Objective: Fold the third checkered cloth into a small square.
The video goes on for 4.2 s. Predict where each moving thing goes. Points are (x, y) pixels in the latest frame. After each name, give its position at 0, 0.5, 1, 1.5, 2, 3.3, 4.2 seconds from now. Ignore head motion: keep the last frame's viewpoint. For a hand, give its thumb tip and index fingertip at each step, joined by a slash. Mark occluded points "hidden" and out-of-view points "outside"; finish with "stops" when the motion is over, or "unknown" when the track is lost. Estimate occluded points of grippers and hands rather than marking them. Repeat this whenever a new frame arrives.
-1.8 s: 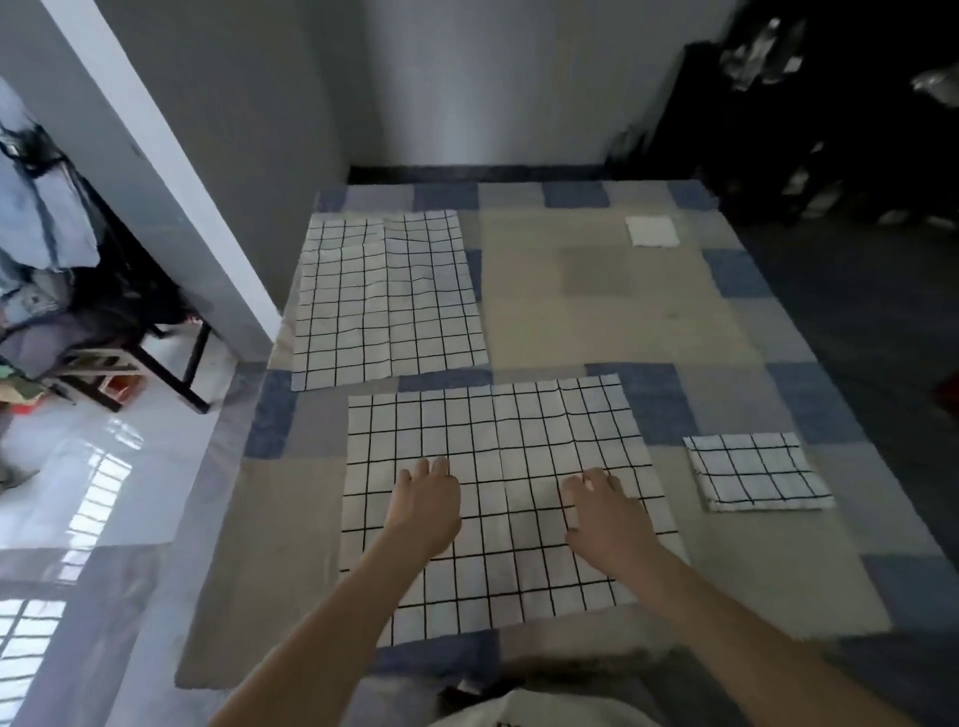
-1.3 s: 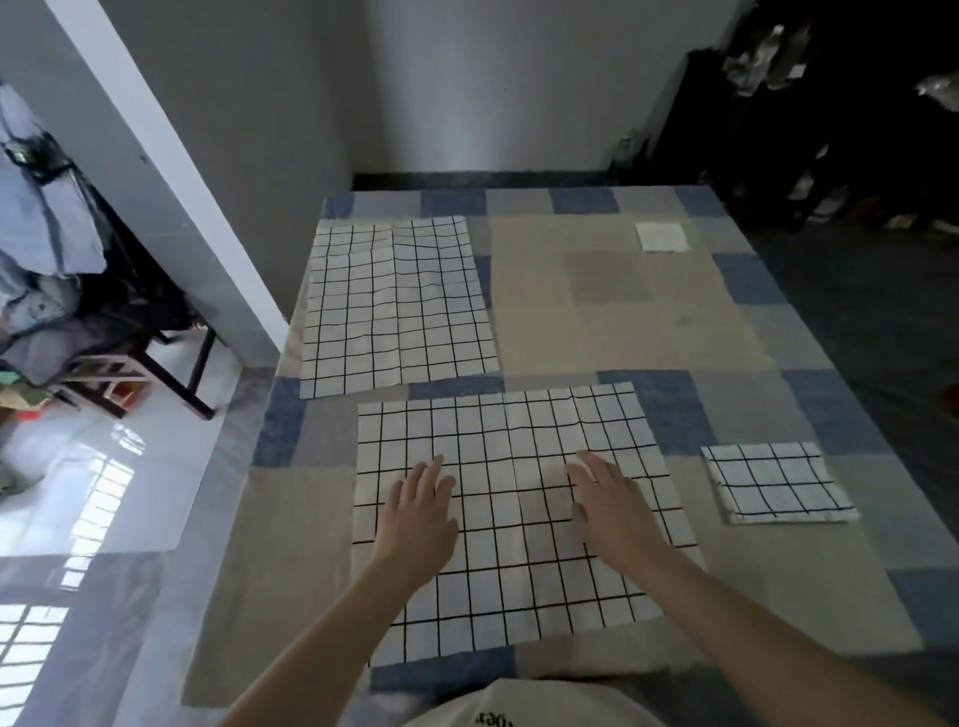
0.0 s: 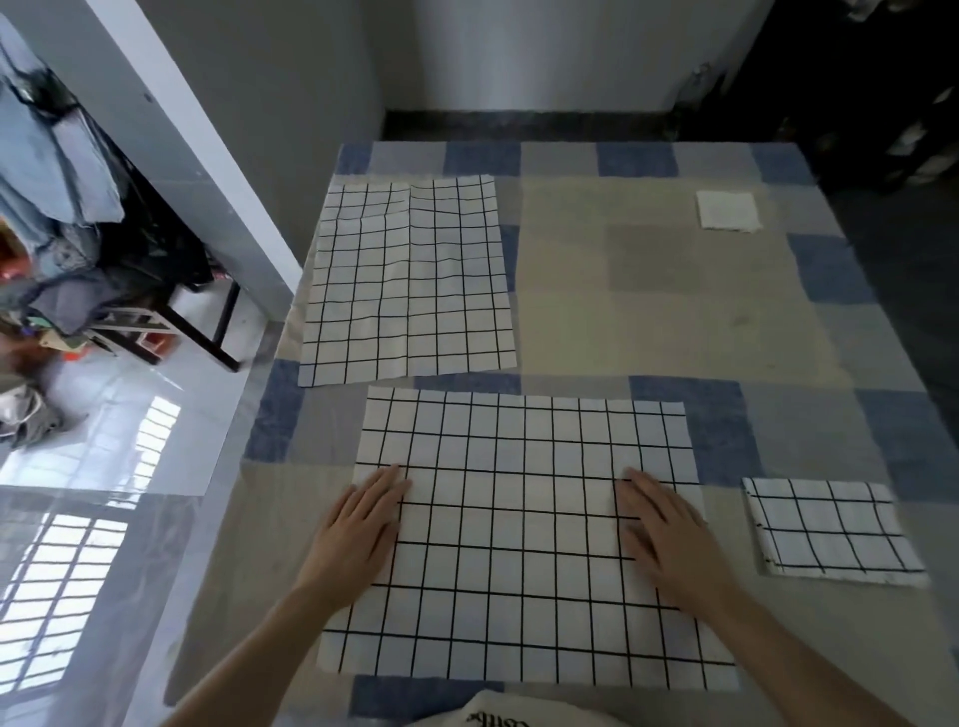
white checkered cloth: (526, 525) (524, 520) (525, 519) (524, 521) (525, 528) (514, 481) (516, 477)
left hand: (394, 517)/(403, 479) (373, 509)/(378, 496) (374, 502)/(375, 491) (368, 502)/(368, 499) (356, 500)/(354, 503) (411, 463)/(408, 426) (450, 483)/(442, 433)
right hand: (627, 532)/(622, 485) (668, 540)/(669, 525) (667, 535)/(674, 538) (694, 529)/(691, 533) (689, 545)/(697, 537) (618, 449)/(635, 417) (577, 479)/(589, 432)

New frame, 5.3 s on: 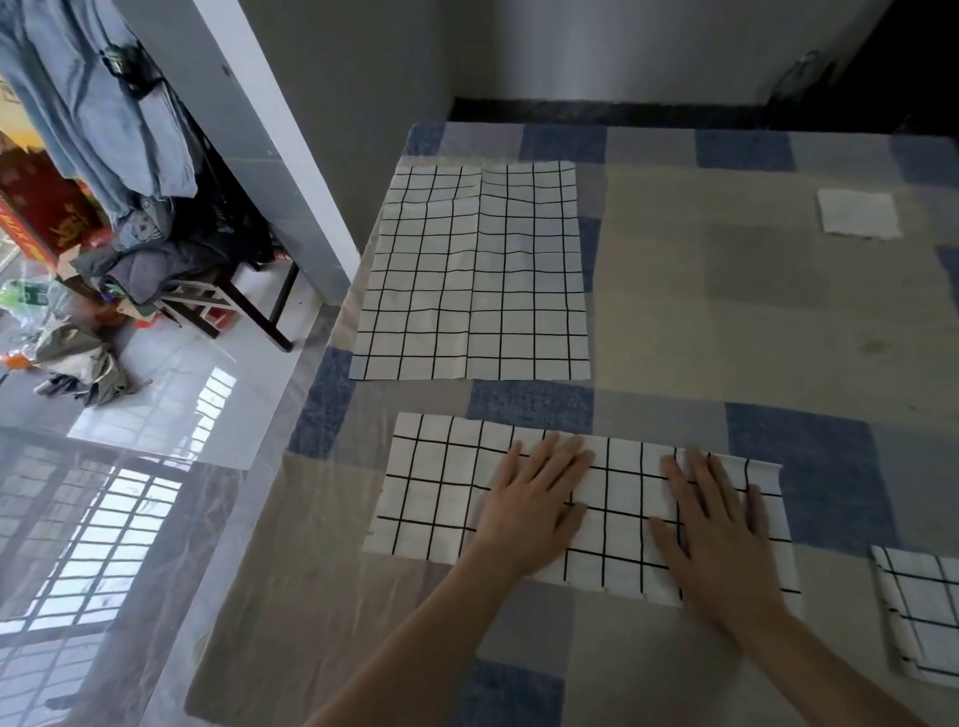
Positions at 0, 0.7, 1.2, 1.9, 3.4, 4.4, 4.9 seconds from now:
left hand: (577, 502)/(581, 449) (586, 466)/(573, 407) (578, 489)/(584, 442) (459, 458)/(449, 407) (573, 489)/(570, 435) (463, 475)/(453, 418) (464, 473)/(455, 417)
right hand: (661, 518)/(677, 461) (661, 516)/(679, 463) (660, 520)/(678, 463) (662, 514)/(678, 465) (659, 522)/(678, 467) (465, 481)/(491, 431) (710, 490)/(737, 444)

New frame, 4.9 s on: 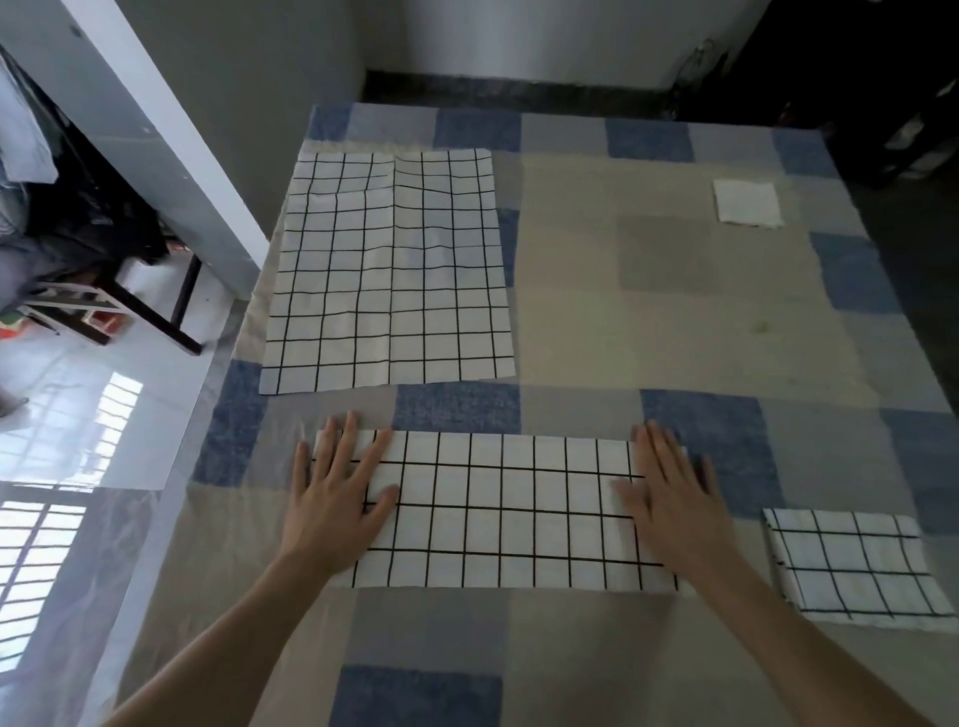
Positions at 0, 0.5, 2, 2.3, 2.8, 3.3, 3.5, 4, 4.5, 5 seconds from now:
white checkered cloth: (503, 508) (503, 508) (682, 369) (636, 452) (574, 513) (567, 511) (569, 508) (579, 508) (614, 602) (597, 611)
left hand: (392, 485)/(379, 427) (398, 482)/(382, 423) (599, 281)/(656, 264) (514, 449)/(579, 440) (480, 483)/(483, 452) (489, 416)/(463, 409) (496, 402)/(482, 417) (509, 406)/(514, 391) (504, 539)/(558, 546) (519, 633)/(551, 626)
right hand: (628, 476)/(650, 429) (547, 489)/(548, 437) (789, 464)/(809, 453) (630, 668)/(617, 671) (571, 577)/(562, 571) (583, 544)/(566, 470) (585, 557)/(568, 469) (593, 528)/(565, 486) (679, 492)/(651, 530) (661, 630)/(660, 611)

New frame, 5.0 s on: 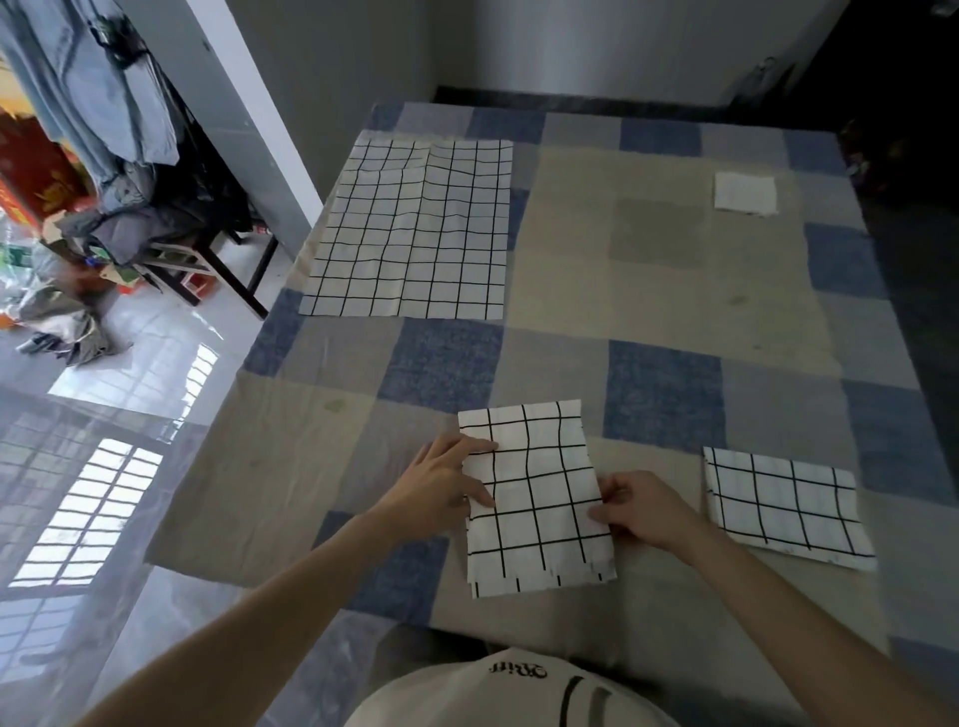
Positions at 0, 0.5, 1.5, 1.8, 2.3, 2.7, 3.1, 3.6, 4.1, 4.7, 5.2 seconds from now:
white checkered cloth: (533, 498) (536, 498) (533, 494) (533, 494) (533, 494) (536, 495) (529, 486) (533, 308) (527, 456) (533, 431) (530, 423)
left hand: (467, 506)/(494, 503) (473, 520)/(494, 490) (502, 493)/(504, 421) (495, 516)/(500, 421) (484, 545)/(495, 426) (499, 492)/(497, 425) (496, 452)/(446, 389) (484, 326)/(484, 317) (467, 496)/(487, 456) (470, 446)/(470, 454) (482, 425)/(470, 398)
right hand: (587, 521)/(590, 509) (597, 534)/(607, 525) (502, 466)/(502, 416) (536, 448)/(550, 402) (550, 441)/(553, 402) (536, 431)/(543, 408) (535, 403)/(541, 404) (578, 291)/(586, 295) (571, 544)/(550, 509) (577, 468)/(590, 485) (580, 446)/(595, 436)

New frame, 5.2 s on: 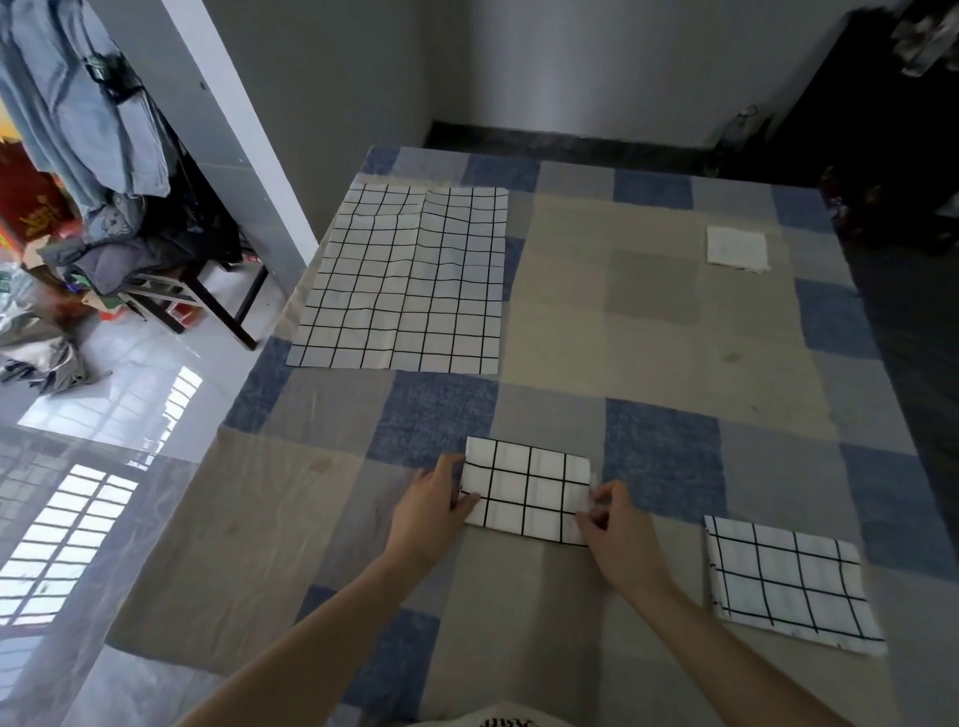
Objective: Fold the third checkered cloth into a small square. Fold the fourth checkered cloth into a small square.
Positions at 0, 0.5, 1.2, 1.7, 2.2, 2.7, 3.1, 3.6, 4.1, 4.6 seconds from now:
white checkered cloth: (526, 490) (529, 492) (524, 493) (526, 493) (527, 511) (558, 506) (694, 423) (764, 447) (774, 454) (774, 452)
left hand: (476, 492)/(464, 461) (463, 522)/(510, 490) (487, 505)/(503, 457) (484, 501)/(497, 429) (487, 491)/(491, 452) (523, 476)/(525, 462) (620, 408)/(608, 389) (572, 487)/(592, 439) stops
right hand: (578, 516)/(593, 505) (563, 515)/(567, 493) (532, 517)/(538, 476) (546, 525)/(566, 452) (557, 524)/(566, 471) (575, 489)/(585, 456) (742, 449)/(746, 432) (815, 464)/(831, 452) (820, 474)/(858, 456) (757, 467)/(781, 459)

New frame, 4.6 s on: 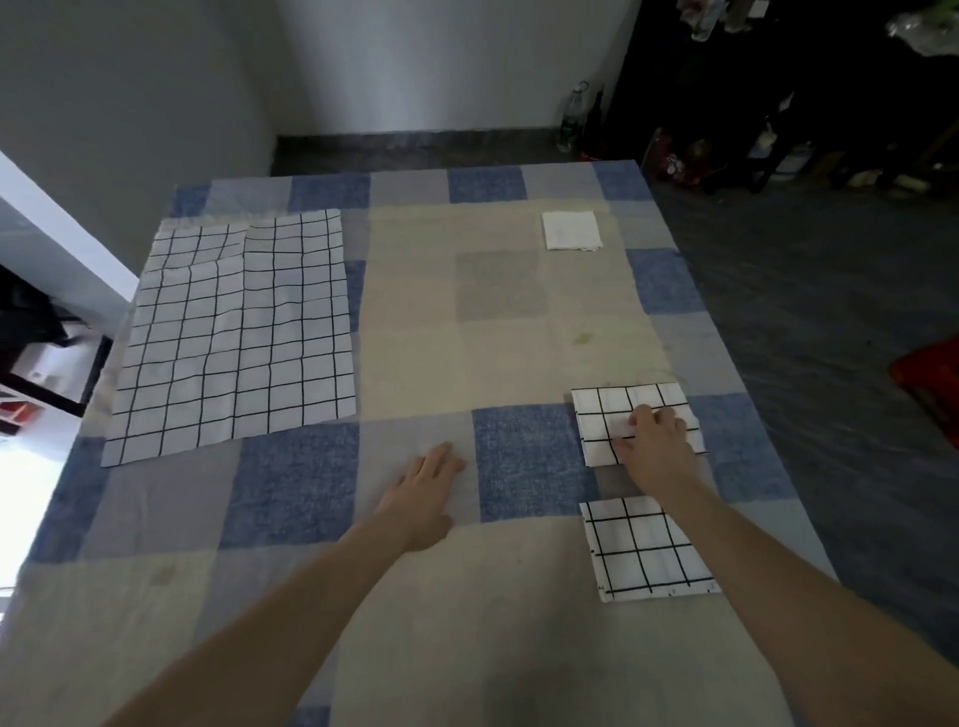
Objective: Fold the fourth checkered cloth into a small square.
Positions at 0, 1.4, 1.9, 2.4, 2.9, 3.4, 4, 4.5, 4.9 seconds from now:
left hand: (450, 513)/(462, 460) outside outside outside (29, 330)/(72, 314) (171, 281)/(217, 268) (232, 318)/(267, 314) (230, 240)/(272, 236) (244, 245)/(257, 242)
right hand: (617, 443)/(637, 429) outside outside outside (125, 374)/(162, 366) (153, 372)/(178, 352) (236, 343)/(275, 336) (207, 402)/(250, 413) (213, 417)/(233, 419)

